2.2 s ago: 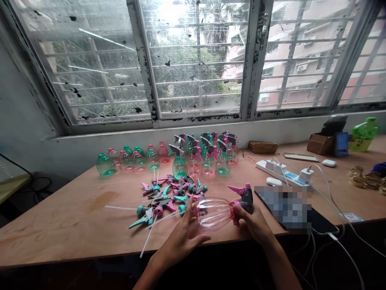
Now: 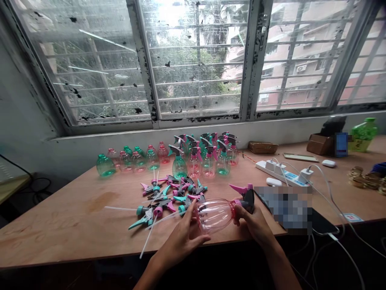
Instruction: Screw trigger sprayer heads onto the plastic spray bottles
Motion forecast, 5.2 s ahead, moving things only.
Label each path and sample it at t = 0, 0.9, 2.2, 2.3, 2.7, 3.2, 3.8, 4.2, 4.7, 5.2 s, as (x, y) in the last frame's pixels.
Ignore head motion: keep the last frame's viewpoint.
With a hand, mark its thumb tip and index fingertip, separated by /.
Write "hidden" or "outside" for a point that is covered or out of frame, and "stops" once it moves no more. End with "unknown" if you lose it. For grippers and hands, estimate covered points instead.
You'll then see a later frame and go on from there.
left hand: (208, 241)/(196, 198) (207, 237)/(194, 197) (208, 236)/(192, 195) (208, 236)/(193, 196) (208, 238)/(191, 194) (208, 236)/(193, 195) (206, 233)/(188, 194) (205, 232)/(191, 195) (205, 234)/(191, 196) (207, 237)/(192, 196)
right hand: (235, 205)/(234, 207) (234, 206)/(233, 202) (234, 206)/(233, 209) (234, 206)/(233, 209) (232, 208)/(232, 212) (233, 207)/(235, 219) (231, 207)/(233, 216) (232, 207)/(233, 215) stops

